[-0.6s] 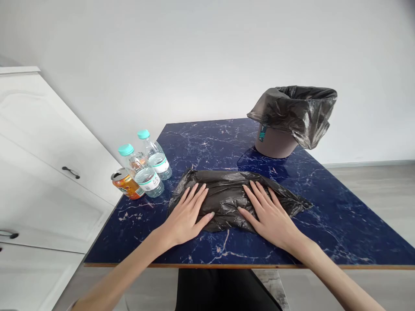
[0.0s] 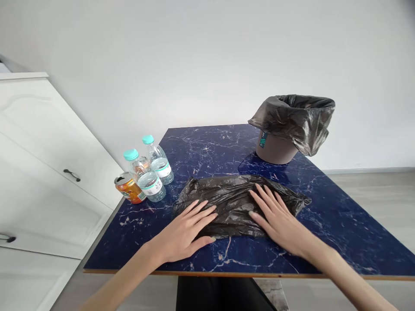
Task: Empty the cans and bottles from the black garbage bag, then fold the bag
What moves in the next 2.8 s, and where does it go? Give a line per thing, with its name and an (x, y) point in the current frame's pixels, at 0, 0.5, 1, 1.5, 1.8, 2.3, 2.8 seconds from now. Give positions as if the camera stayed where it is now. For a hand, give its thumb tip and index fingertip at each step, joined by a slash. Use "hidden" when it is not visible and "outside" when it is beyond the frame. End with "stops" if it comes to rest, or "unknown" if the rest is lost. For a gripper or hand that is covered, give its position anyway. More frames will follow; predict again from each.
black garbage bag: (235, 206) (239, 227) (250, 230) (270, 217) (269, 215) (262, 215) (305, 199)
left hand: (214, 240)/(223, 213) (217, 271)/(233, 239) outside/(226, 226) (242, 217)/(234, 227) (240, 209)/(227, 218) (229, 209)/(224, 192) (204, 231)/(206, 222)
right hand: (252, 216)/(249, 189) (230, 270)/(218, 243) (285, 241)/(263, 235) (313, 232)/(289, 217) (291, 239)/(295, 206) (243, 216)/(245, 195) (282, 193)/(288, 183)

